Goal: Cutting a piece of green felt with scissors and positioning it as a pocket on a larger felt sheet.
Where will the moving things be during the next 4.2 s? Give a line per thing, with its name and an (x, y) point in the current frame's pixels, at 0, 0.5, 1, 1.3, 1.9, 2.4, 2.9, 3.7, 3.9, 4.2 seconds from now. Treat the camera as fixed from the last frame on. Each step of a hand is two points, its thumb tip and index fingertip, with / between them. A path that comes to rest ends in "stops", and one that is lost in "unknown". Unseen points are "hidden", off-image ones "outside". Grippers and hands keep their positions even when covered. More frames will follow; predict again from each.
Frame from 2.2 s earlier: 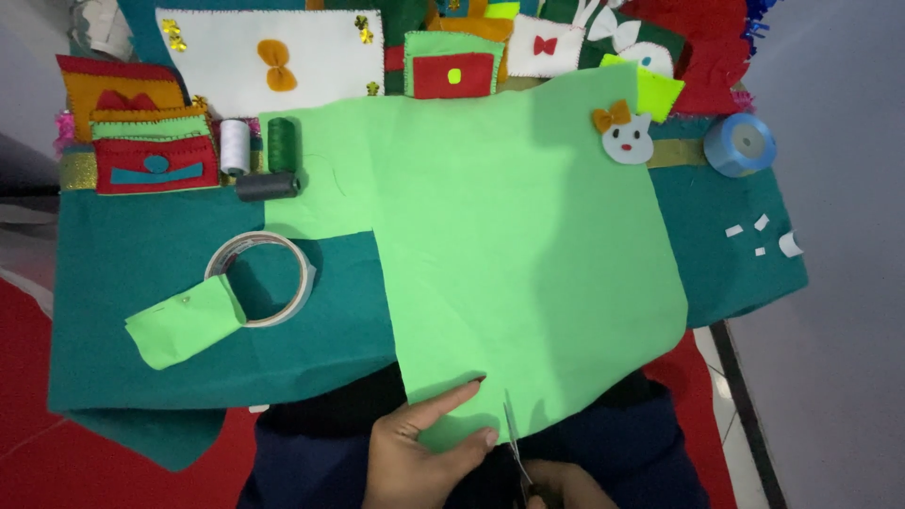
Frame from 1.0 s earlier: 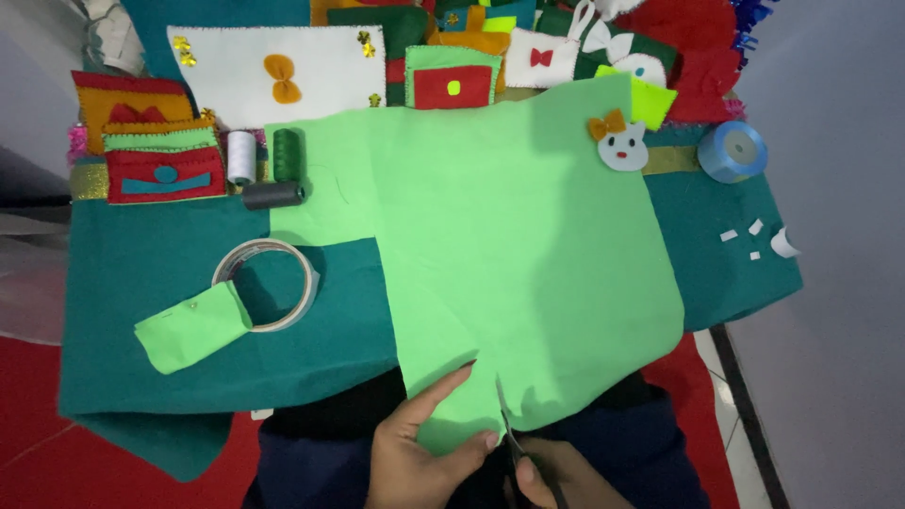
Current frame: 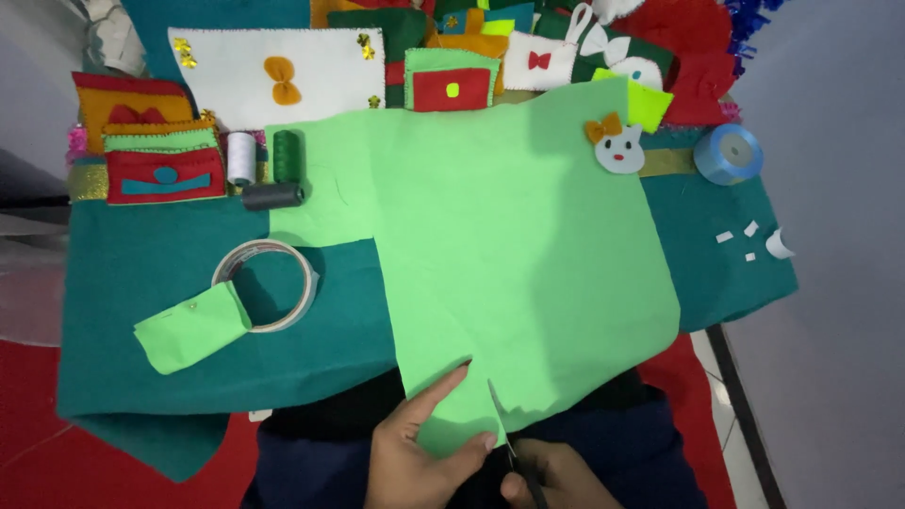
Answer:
black-handled scissors: (513, 455) (514, 453) (505, 435) (505, 437) (508, 439) (509, 438) (498, 414) stops
left hand: (491, 432)/(466, 369) (484, 434)/(486, 428) (489, 443)/(487, 435) (488, 443)/(487, 436) (488, 447)/(487, 443) (486, 447)/(486, 443) (485, 447)/(487, 448) (484, 445)/(485, 442) (484, 443)/(485, 440) (477, 446)/(481, 447)
right hand: (499, 473)/(510, 489) (498, 469)/(486, 477) (485, 446)/(493, 470) (485, 441)/(491, 465) (493, 453)/(496, 470) (494, 447)/(491, 468) (485, 424)/(479, 452) (478, 424)/(487, 450) (479, 425)/(491, 448) (484, 419)/(478, 452)

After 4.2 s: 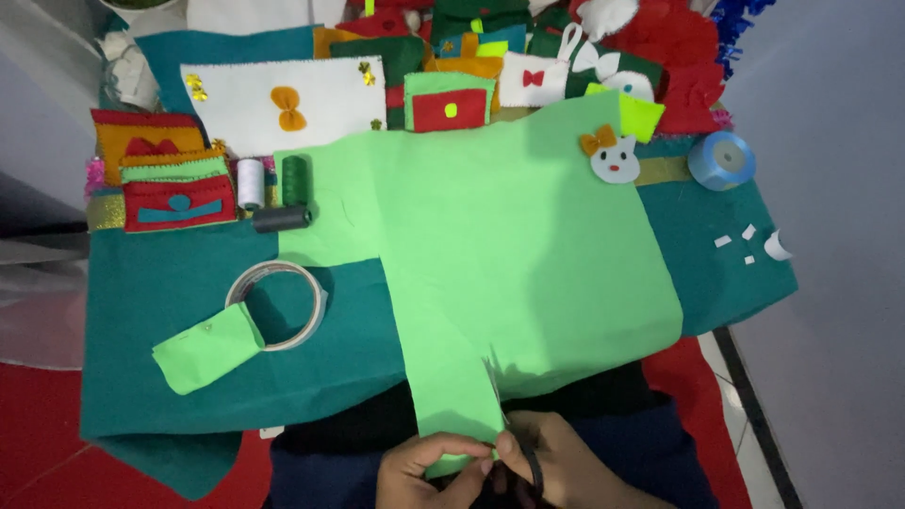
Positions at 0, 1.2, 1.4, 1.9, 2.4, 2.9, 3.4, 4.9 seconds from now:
black-handled scissors: (509, 424) (498, 397) (496, 397) (496, 396) (496, 396) (495, 395) (501, 396) (485, 369)
right hand: (496, 431)/(491, 464) (480, 396)/(488, 434) (477, 397)/(486, 432) (474, 403)/(500, 439) (473, 404)/(504, 432) (472, 404)/(502, 432) (488, 395)/(510, 436) (464, 373)/(489, 400)

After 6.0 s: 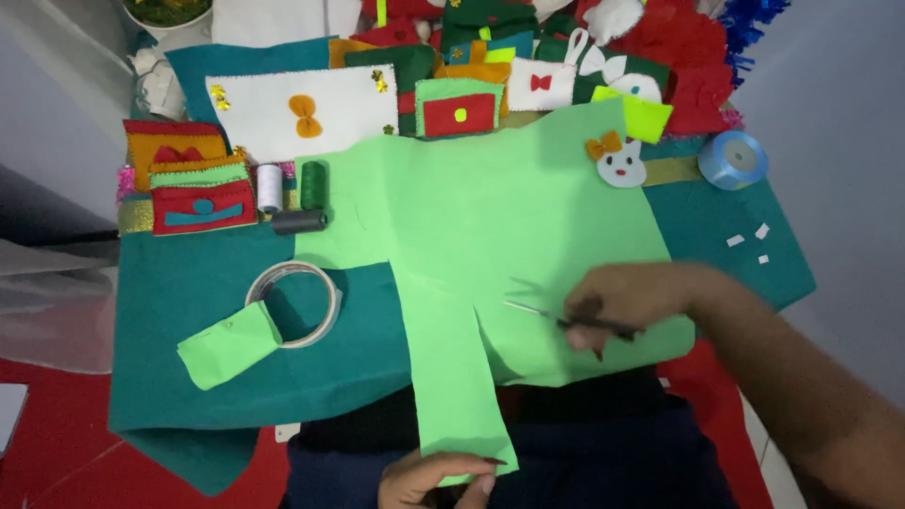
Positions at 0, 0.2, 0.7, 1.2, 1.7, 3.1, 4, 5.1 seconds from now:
black-handled scissors: (568, 320) (544, 295) (507, 293) (505, 299) (506, 298) (504, 301) (491, 303) (477, 308)
left hand: (494, 471)/(491, 467) (496, 480)/(496, 471) (486, 503)/(500, 476) (472, 506)/(497, 479) (449, 445)/(387, 362) (455, 367)/(468, 327) stops
right hand: (570, 340)/(588, 349) (543, 317)/(571, 322) (507, 318)/(537, 321) (511, 325)/(535, 316) (512, 325)/(541, 309) (515, 328)/(535, 312) (503, 331)/(527, 312) (487, 338)/(511, 312)

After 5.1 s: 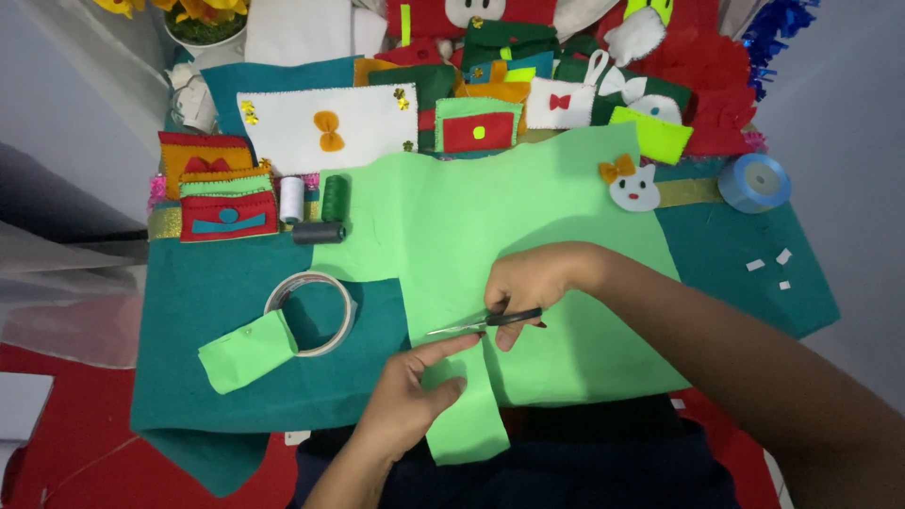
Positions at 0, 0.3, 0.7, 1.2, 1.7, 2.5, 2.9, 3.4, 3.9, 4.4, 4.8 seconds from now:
black-handled scissors: (491, 321) (489, 323) (481, 322) (471, 324) (477, 281) (545, 284) (591, 286) stops
rectangular light green felt piece: (465, 400) (466, 400) (465, 400) (466, 400) (472, 393) (568, 316) (555, 342) (556, 345) (549, 353) (554, 359) (552, 365)
left hand: (465, 379)/(478, 339) (464, 380)/(481, 340) (463, 380)/(480, 341) (462, 382)/(484, 340) (468, 387)/(470, 325) (529, 351)/(469, 257) (548, 374)/(530, 304) (541, 371)/(529, 334) (534, 366)/(531, 327) (533, 359)/(537, 335) (524, 350)/(540, 328)
right hand: (499, 351)/(524, 325) (494, 351)/(516, 329) (490, 350)/(513, 327) (476, 353)/(504, 325) (500, 322)/(490, 283) (589, 313)/(575, 303) (577, 373)/(555, 357) (561, 346)/(567, 334) (567, 337)/(569, 329) (575, 329)/(575, 325) (564, 336)/(579, 327)

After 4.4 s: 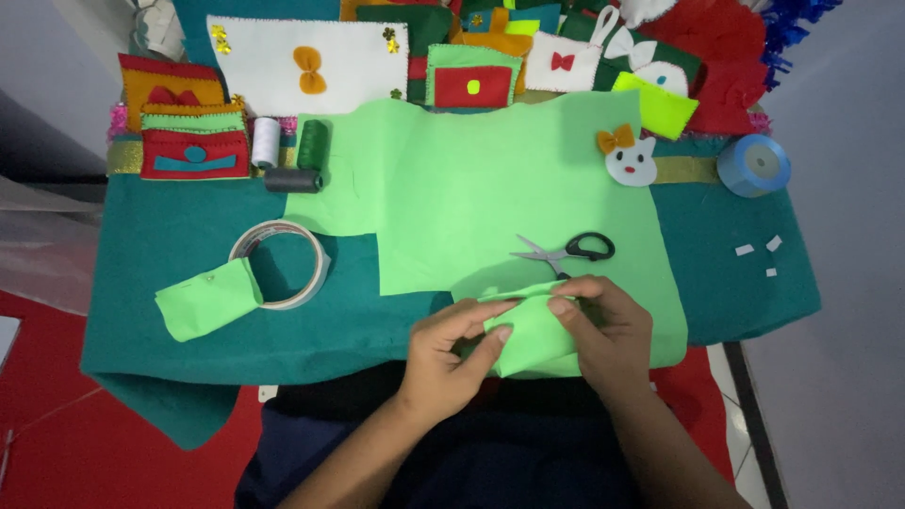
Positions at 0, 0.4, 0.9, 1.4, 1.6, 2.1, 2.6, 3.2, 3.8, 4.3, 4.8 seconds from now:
rectangular light green felt piece: (530, 331) (528, 336) (515, 336) (517, 335) (524, 326) (518, 308) (512, 293) (505, 284) (485, 294) (496, 301) (494, 304)
white felt cat face with orange bow: (629, 160) (629, 160) (629, 160) (629, 160) (629, 160) (629, 160) (628, 160) (570, 277) (508, 289) (523, 279) (642, 164)
left hand: (508, 328)/(515, 304) (499, 318)/(518, 297) (491, 313)/(508, 284) (497, 309)/(513, 278) (490, 316)/(517, 319) (508, 323)/(513, 285) (504, 317)/(507, 273) (489, 305)/(500, 256) (487, 311)/(501, 251) (481, 310)/(494, 258) (490, 287)/(476, 245)
right hand: (554, 302)/(555, 298) (543, 309)/(560, 300) (537, 320)/(546, 293) (547, 300)/(547, 300) (556, 288)/(556, 289) (557, 288)/(568, 265) (649, 152)/(659, 143) (581, 241)/(592, 228) (529, 278)/(537, 266) (552, 265)/(555, 253) (646, 178)/(658, 160)

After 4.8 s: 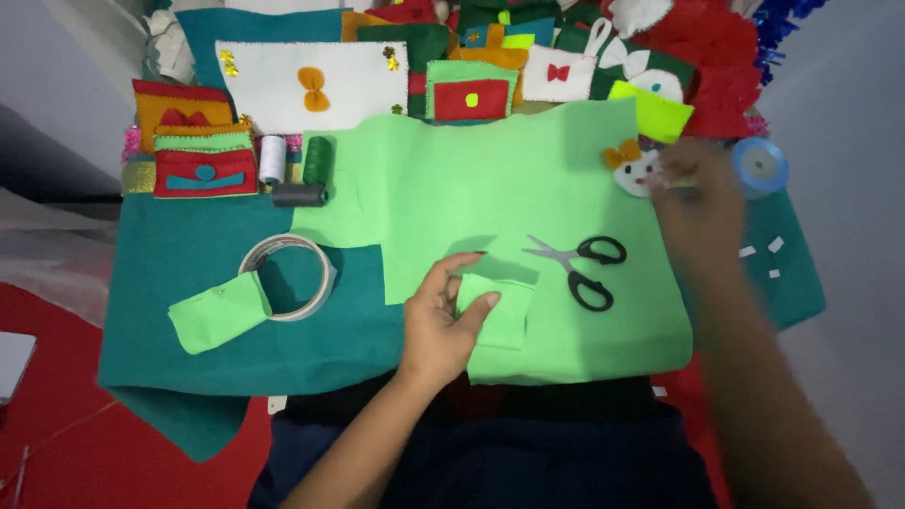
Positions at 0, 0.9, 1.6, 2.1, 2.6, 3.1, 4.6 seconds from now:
black-handled scissors: (581, 266) (581, 266) (581, 266) (581, 266) (581, 263) (582, 262) (561, 343)
rectangular light green felt piece: (496, 311) (498, 311) (505, 311) (502, 307) (485, 291) (485, 294) (468, 292)
left hand: (492, 294)/(477, 254) (481, 296)/(485, 266) (470, 296)/(490, 268) (495, 305)/(492, 258) (510, 316)/(498, 278) (513, 321)/(496, 277) (504, 317)/(484, 277)
right hand: (642, 183)/(654, 166) (533, 288)/(532, 284) (535, 288)/(534, 279) (539, 275)/(535, 275) (602, 274)/(603, 253) (517, 313)/(520, 307) (551, 376)/(565, 356)

